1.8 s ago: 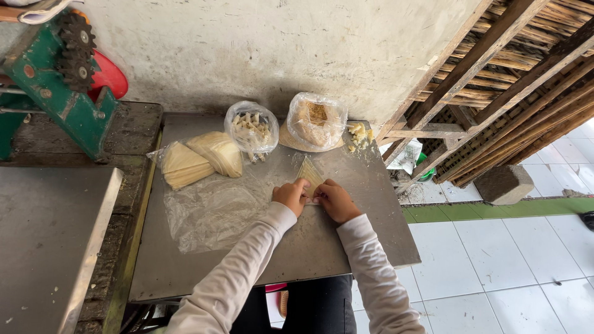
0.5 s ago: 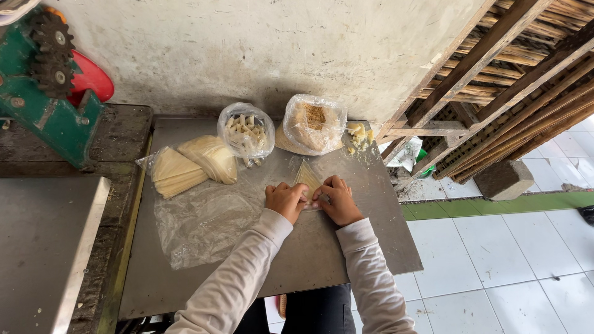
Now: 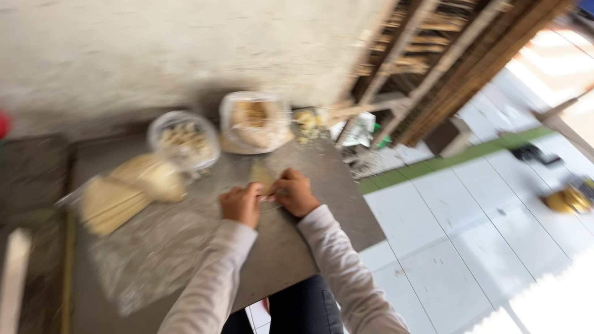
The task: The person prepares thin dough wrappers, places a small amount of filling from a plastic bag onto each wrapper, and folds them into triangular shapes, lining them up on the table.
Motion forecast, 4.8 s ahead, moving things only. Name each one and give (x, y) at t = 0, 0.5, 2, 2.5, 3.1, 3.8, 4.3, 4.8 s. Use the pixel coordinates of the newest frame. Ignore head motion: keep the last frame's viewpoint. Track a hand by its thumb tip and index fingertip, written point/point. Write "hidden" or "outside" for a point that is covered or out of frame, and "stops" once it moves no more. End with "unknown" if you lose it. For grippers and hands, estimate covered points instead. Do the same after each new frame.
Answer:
small thin spoon: hidden hidden hidden hidden (283, 112) (295, 102) (290, 107) (308, 136)
left hand: (262, 197)/(261, 187) (262, 200)/(255, 190) (269, 193)/(257, 175) (267, 194)/(262, 177) (271, 193)/(263, 171) stops
right hand: (271, 199)/(273, 191) (271, 198)/(272, 193) (247, 136)/(249, 132) (309, 108)/(313, 107) (299, 96)/(294, 100) (318, 89)/(308, 94) (312, 92)/(303, 98) (340, 130)/(330, 134)

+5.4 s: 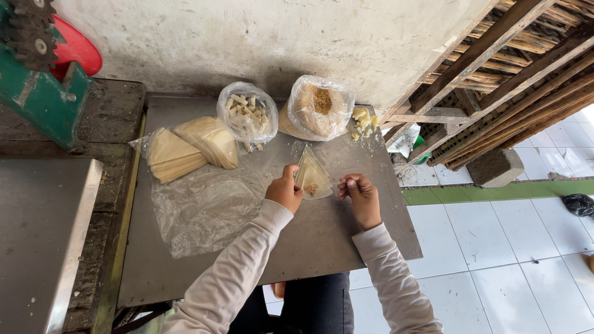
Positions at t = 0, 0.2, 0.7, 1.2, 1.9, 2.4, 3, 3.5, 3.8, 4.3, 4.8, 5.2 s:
small thin spoon: (329, 186) (331, 186) (343, 117) hidden hidden hidden hidden hidden hidden hidden hidden hidden
left hand: (300, 190)/(295, 168) (300, 189)/(296, 168) (303, 190)/(302, 167) (311, 189)/(307, 167) (308, 196)/(313, 176) (309, 186)/(309, 176) (306, 184)/(309, 177) (307, 184)/(308, 178) (305, 179)/(302, 167) (303, 182)/(301, 171) stops
right hand: (350, 180)/(343, 181) (353, 183)/(347, 182) (366, 114)/(357, 110) (329, 192)/(333, 189) (315, 197)/(313, 186) (314, 188)/(313, 184) (315, 189)/(313, 184) (314, 189)/(315, 181) (314, 180)/(317, 178) (313, 180)/(315, 177) stops

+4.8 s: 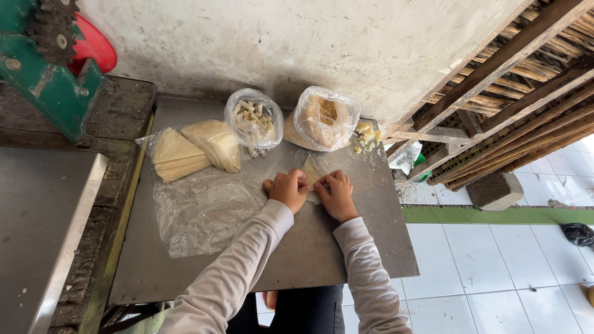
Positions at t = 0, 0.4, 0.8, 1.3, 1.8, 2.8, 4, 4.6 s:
thin triangular dough wrapper: (312, 178) (311, 180) (310, 179) (310, 181) (311, 185) (305, 143) hidden hidden
left hand: (307, 188)/(305, 181) (306, 185)/(308, 179) (306, 183)/(309, 176) (305, 186)/(306, 176) (308, 192)/(305, 182) (302, 142)/(295, 133) (300, 200)/(301, 186) (296, 193)/(290, 176)
right hand: (316, 185)/(319, 184) (316, 186)/(317, 182) (315, 183)/(316, 180) (315, 187)/(317, 183) (314, 189)/(317, 186) (313, 188)/(320, 183) (362, 115)/(357, 111) (377, 118)/(367, 116)

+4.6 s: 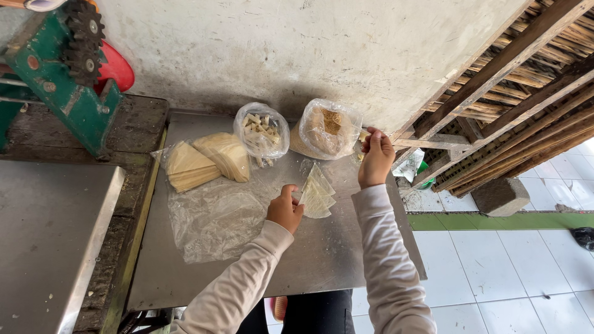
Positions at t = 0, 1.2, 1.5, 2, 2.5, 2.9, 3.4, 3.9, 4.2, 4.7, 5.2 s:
small thin spoon: (353, 127) (347, 200) (346, 129) hidden hidden hidden hidden hidden hidden hidden hidden
left hand: (302, 206)/(296, 190) (304, 205)/(299, 192) (305, 205)/(305, 190) (308, 209)/(308, 192) (308, 216)/(312, 191) (307, 207)/(312, 195) (306, 204)/(307, 195) (307, 204)/(308, 199) (309, 203)/(307, 192) (307, 196)/(306, 187) (306, 203)/(303, 195)
right hand: (378, 131)/(368, 130) (367, 201)/(363, 205) (359, 134)/(366, 123) (326, 217)/(330, 213) (314, 213)/(313, 207) (315, 215)/(312, 208) (315, 205)/(315, 203) (318, 207)/(317, 203) (313, 205)/(317, 202) stops

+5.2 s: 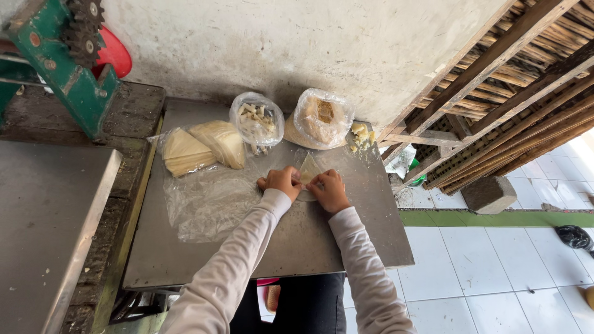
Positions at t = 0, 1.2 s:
left hand: (300, 187)/(297, 180) (306, 196)/(288, 158)
right hand: (308, 185)/(311, 182) (307, 156)/(311, 156)

